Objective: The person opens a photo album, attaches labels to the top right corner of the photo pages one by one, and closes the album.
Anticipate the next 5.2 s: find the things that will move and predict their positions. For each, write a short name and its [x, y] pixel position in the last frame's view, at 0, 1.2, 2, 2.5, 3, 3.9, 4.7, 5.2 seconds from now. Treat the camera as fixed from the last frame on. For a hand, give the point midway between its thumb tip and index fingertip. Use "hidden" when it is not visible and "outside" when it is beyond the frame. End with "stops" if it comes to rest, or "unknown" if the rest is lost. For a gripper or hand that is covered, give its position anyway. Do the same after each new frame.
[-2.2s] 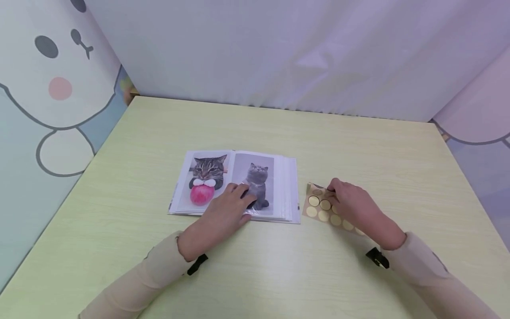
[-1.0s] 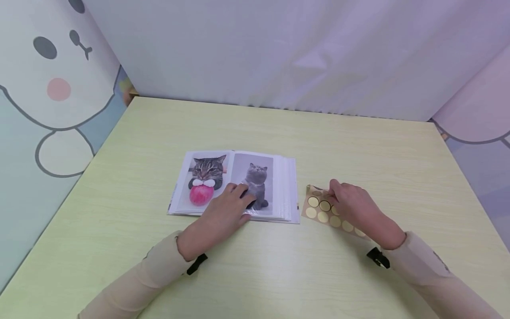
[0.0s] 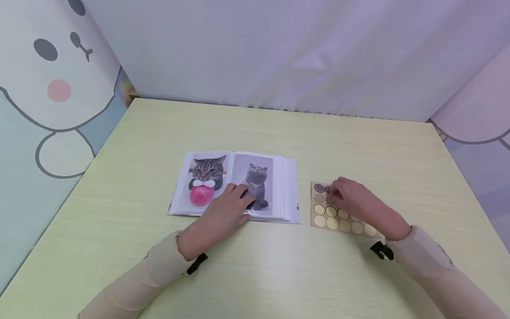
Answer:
round gold sticker: hidden hidden hidden hidden [348, 179] [254, 154] [221, 156] [223, 156]
right hand: [335, 201] [339, 202] [341, 203] [343, 200] [339, 187] [258, 154] [224, 155] [226, 156]

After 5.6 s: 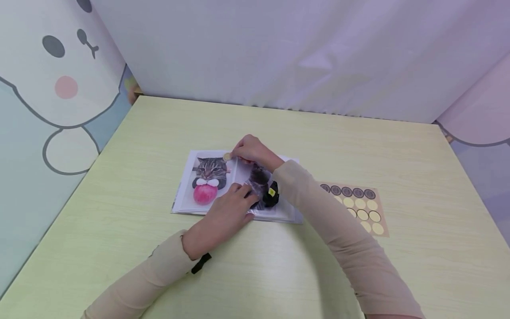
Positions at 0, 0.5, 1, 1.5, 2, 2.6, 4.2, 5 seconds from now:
brown sheet of round stickers: [351, 209] [351, 209] [351, 209] [351, 209] [351, 209] [351, 209] [340, 218] [334, 212]
right hand: [230, 156] [230, 158] [230, 159] [229, 157] [234, 154] [270, 154] [335, 190] [345, 190]

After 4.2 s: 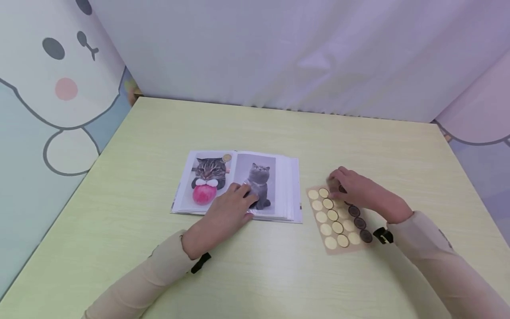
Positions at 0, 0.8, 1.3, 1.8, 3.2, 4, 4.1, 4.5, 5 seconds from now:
right hand: [333, 190] [344, 189] stops

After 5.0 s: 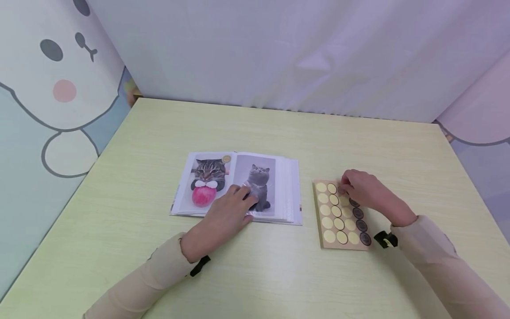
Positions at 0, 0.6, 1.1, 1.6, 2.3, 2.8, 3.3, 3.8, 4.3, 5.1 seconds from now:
round gold sticker: hidden hidden [348, 189] [348, 188] [286, 162] [271, 163] stops
right hand: [345, 189] [348, 191] [350, 192] [348, 189] [291, 160] [275, 158] [272, 158] [272, 157] [270, 161] [278, 157]

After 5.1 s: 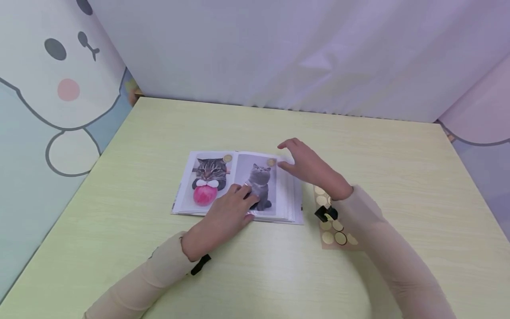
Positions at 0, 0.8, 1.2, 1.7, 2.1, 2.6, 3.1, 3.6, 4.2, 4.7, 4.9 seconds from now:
white photo album: [238, 187] [238, 187] [238, 187] [238, 187] [238, 187] [238, 187] [238, 187] [236, 187] [237, 184] [252, 183] [267, 184]
left hand: [255, 211] [256, 211] [253, 201] [217, 170] [204, 160] [201, 155] [200, 151] [195, 155] [196, 164] [223, 171] [242, 177]
right hand: [280, 157] [280, 194] stops

